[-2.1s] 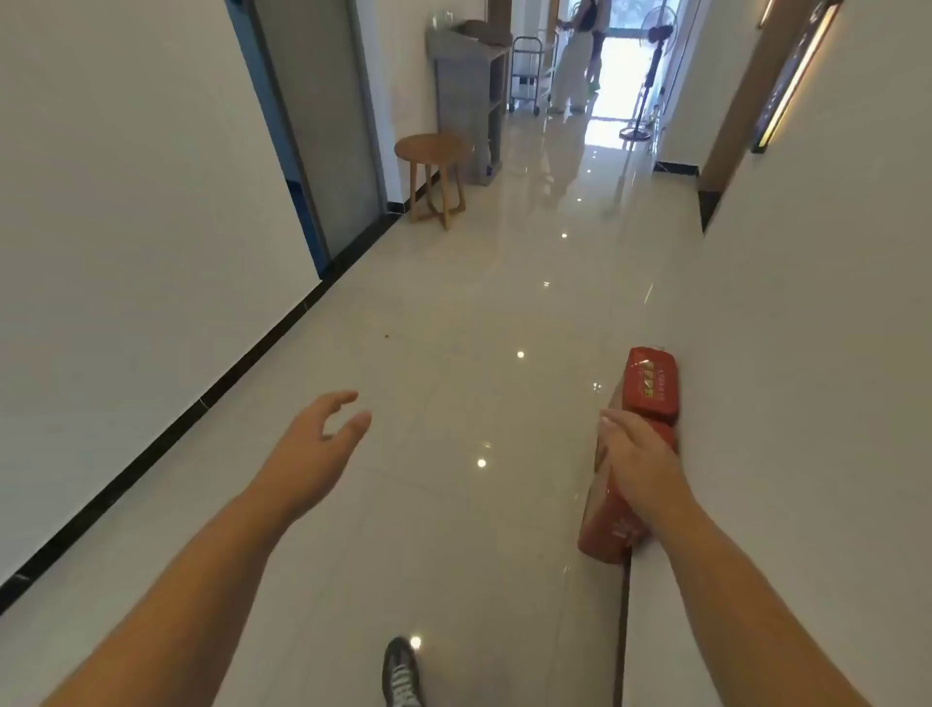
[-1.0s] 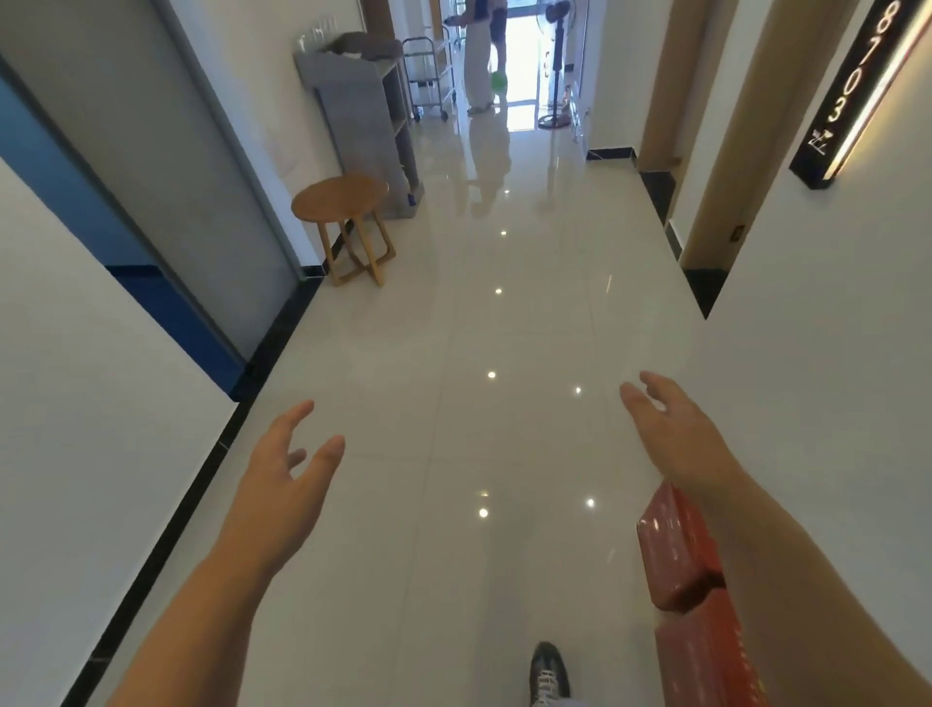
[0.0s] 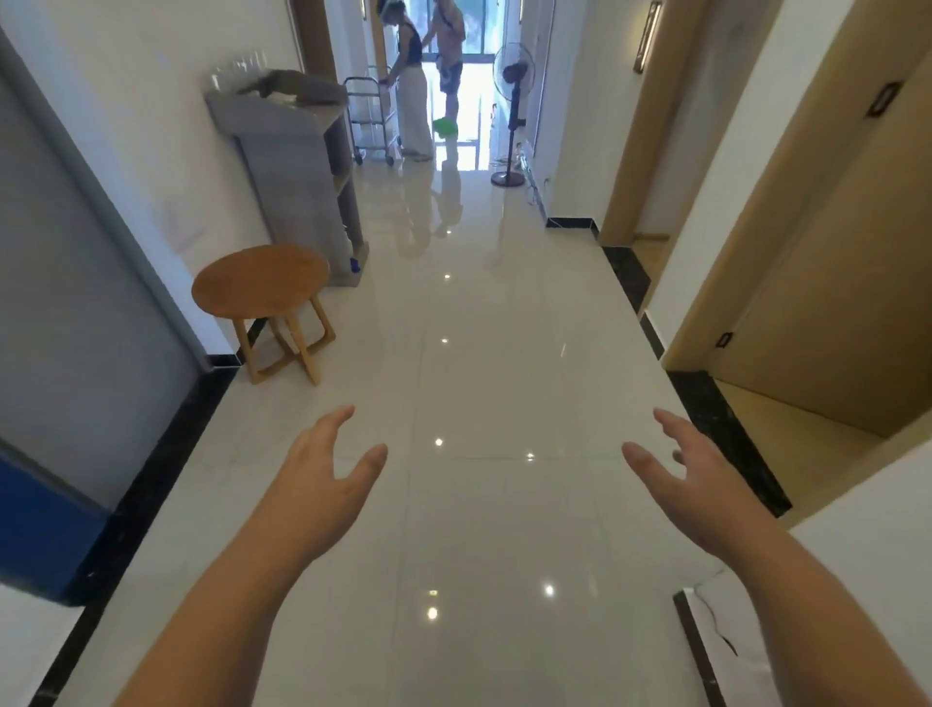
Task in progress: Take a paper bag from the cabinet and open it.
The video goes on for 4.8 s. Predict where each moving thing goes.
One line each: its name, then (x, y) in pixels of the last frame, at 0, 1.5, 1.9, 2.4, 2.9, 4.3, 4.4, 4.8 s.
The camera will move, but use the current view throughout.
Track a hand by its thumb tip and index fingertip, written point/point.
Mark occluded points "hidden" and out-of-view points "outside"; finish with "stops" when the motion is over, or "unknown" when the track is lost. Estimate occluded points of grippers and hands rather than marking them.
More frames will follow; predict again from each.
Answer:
left hand: (383, 441)/(351, 400) (406, 149)/(395, 146) (403, 122)/(391, 117) (367, 120)/(352, 121) (386, 99)/(378, 98) (350, 142)/(343, 151) (351, 146)/(344, 153) (348, 151)/(342, 156)
right hand: (625, 441)/(651, 402) (492, 154)/(510, 158) (480, 131)/(491, 136) (428, 115)/(435, 116) (435, 95)/(445, 97) (349, 148)/(342, 152) (343, 153)/(340, 159) (337, 165)/(339, 171)

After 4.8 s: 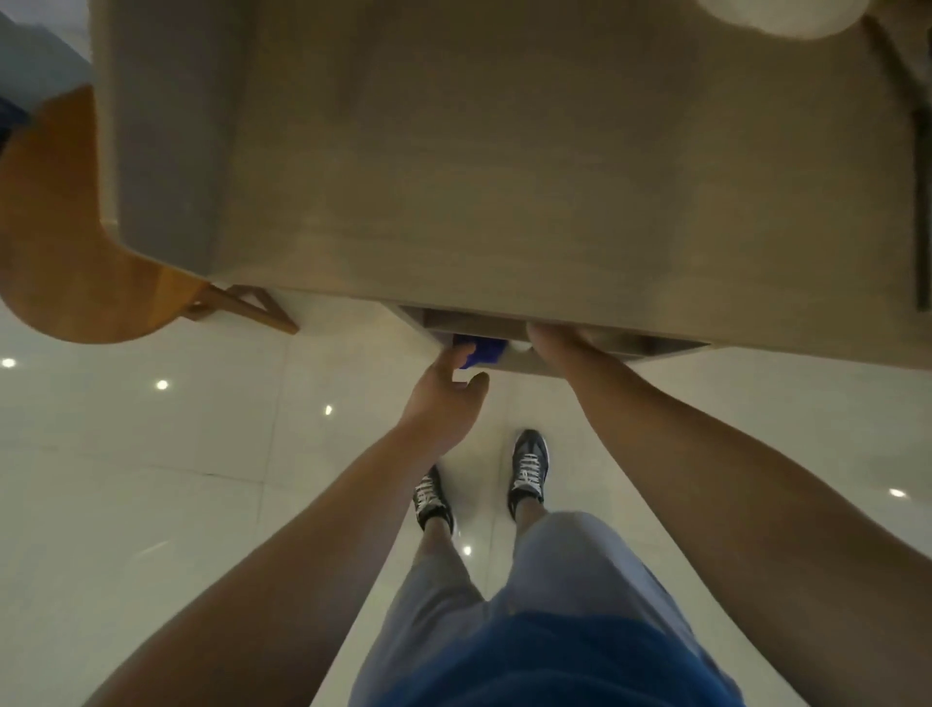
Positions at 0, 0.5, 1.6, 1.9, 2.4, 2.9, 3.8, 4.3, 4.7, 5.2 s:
brown paper bag: (491, 312) (489, 318) (508, 329) (506, 364) (457, 490) outside hidden (83, 178) outside outside
left hand: (480, 374)/(476, 345) (476, 370)/(468, 345) (427, 314)/(442, 324) (466, 358)/(462, 347) (399, 561)/(406, 543) outside unknown
right hand: (528, 316)/(530, 324) (537, 315)/(543, 320) (563, 349)/(563, 338) (571, 416)/(566, 405) (522, 481)/(517, 515) unknown

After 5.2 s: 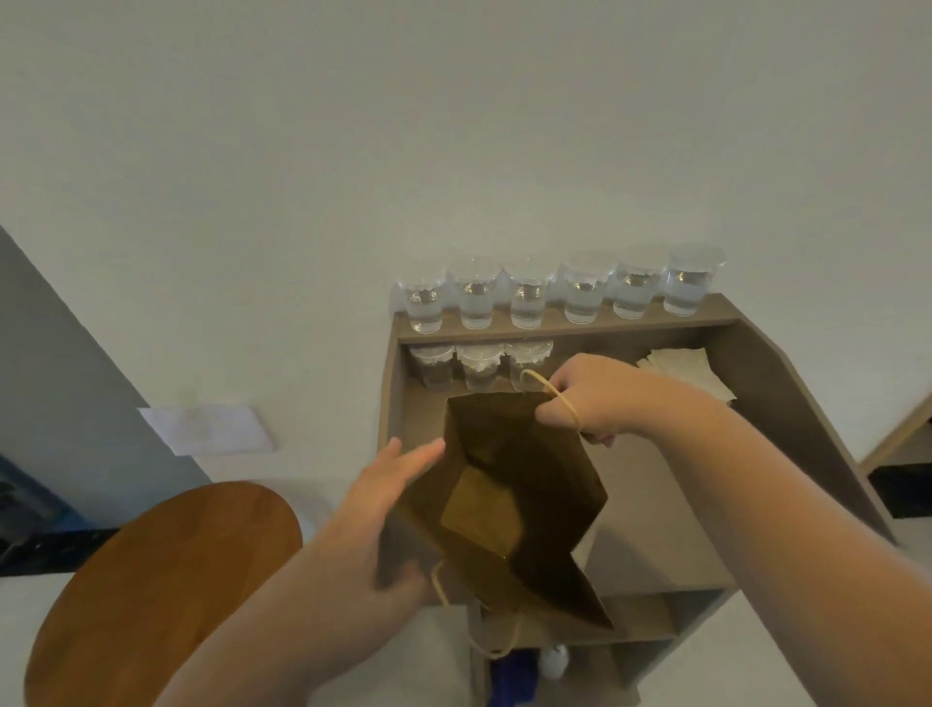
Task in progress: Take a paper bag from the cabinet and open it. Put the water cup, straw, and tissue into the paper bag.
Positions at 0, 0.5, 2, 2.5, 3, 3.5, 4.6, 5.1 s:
brown paper bag: (507, 507) (494, 441) hidden hidden (480, 420) (476, 430) (482, 432) (469, 450)
lidded plastic water cup: (529, 363) (529, 363) (529, 363) (529, 356) (557, 382) (567, 397) (542, 281) (444, 386)
left hand: (444, 552)/(432, 438) (458, 399)/(462, 388) unknown
right hand: (547, 411)/(564, 423) (484, 372)/(494, 380) unknown

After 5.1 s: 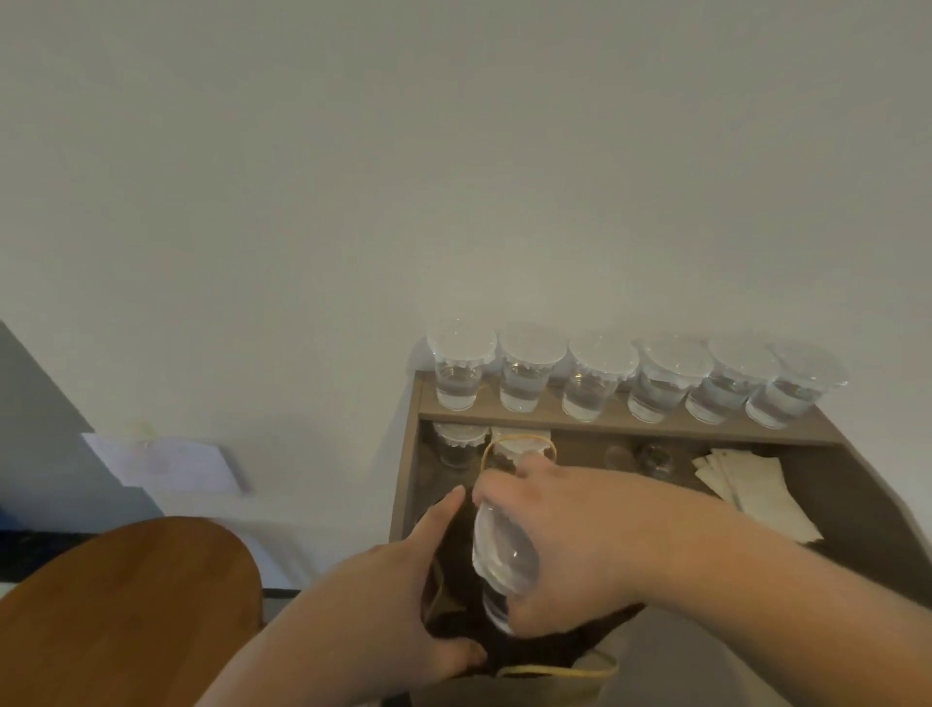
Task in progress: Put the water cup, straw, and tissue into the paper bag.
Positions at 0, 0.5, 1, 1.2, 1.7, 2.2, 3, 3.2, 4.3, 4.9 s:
brown paper bag: (517, 634) (523, 622) (529, 611) (531, 607) (553, 606) (553, 606) (518, 626) (496, 631) (507, 609) (507, 609)
lidded plastic water cup: (502, 561) (502, 585) (502, 605) (502, 612) (515, 618) stops
black wrapped straw: hidden hidden hidden hidden hidden (865, 650) (721, 489) (559, 533) hidden hidden

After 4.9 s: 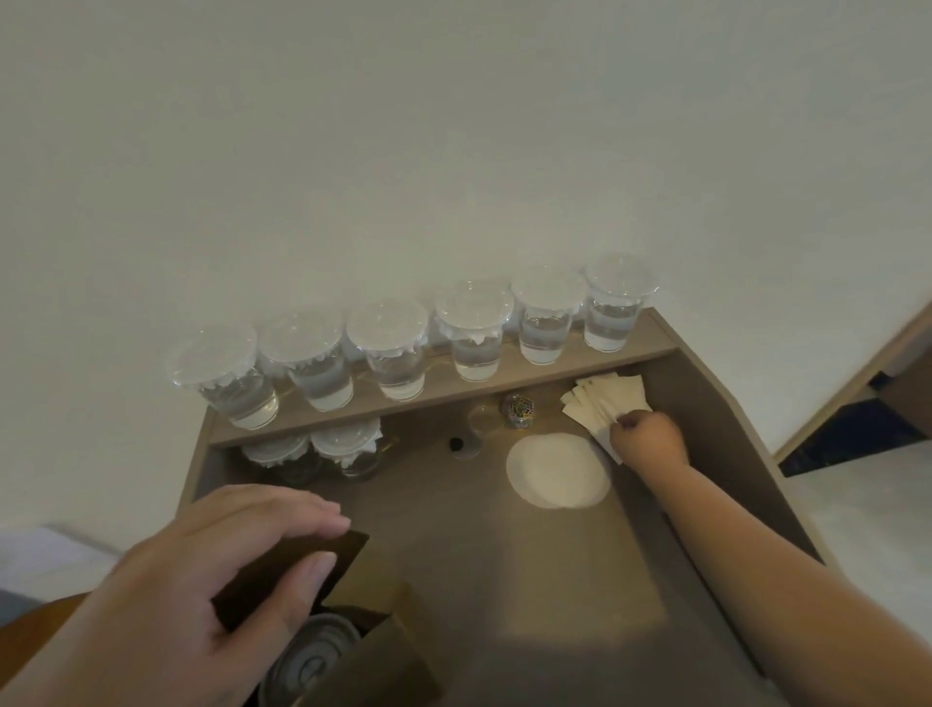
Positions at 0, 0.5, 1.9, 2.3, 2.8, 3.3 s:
white paper tissue: (619, 404) (618, 418) outside hidden hidden hidden
left hand: (330, 562)/(350, 534) (296, 578)/(325, 549) (63, 706)/(57, 590) (47, 697)/(31, 629) outside/(143, 702) outside/(177, 693)
right hand: (618, 428)/(616, 426) (630, 423)/(629, 424) (200, 631)/(224, 648) (70, 583)/(127, 608) (433, 694)/(341, 649) (322, 645)/(333, 614)

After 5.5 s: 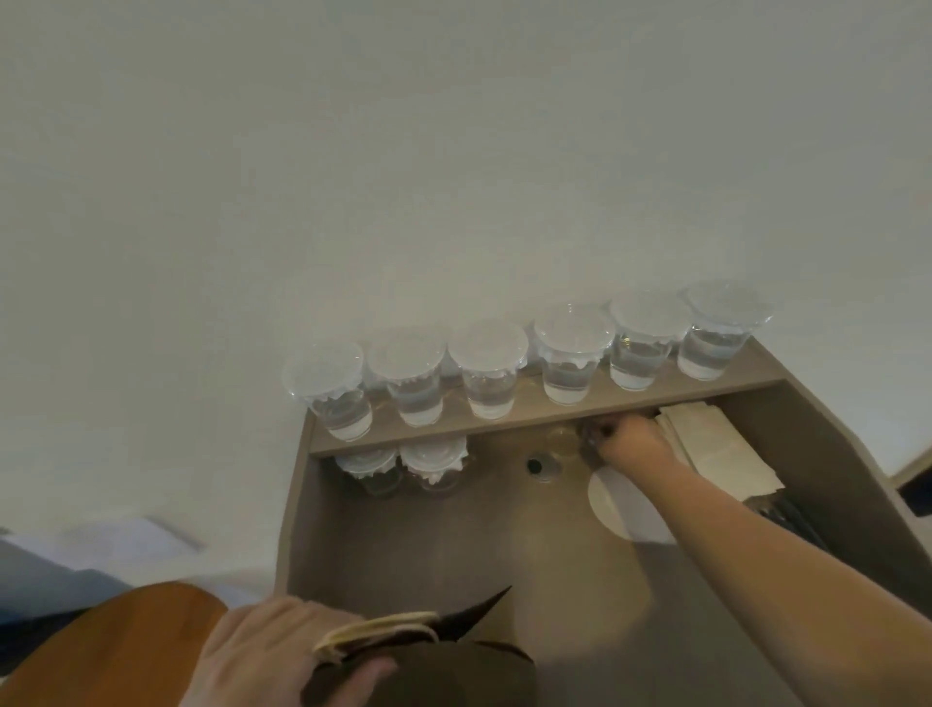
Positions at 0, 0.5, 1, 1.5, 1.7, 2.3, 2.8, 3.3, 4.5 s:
brown paper bag: hidden hidden (424, 684) outside outside outside outside outside outside
small blue paper clip: hidden hidden hidden (345, 602) (268, 654) outside (418, 518) (408, 593) hidden
right hand: (590, 434)/(594, 443) (599, 428)/(606, 439) (604, 494)/(602, 495) (369, 623)/(349, 611) (297, 655)/(271, 658) outside (429, 513)/(425, 529) (404, 591)/(417, 603) (375, 642)/(383, 631)

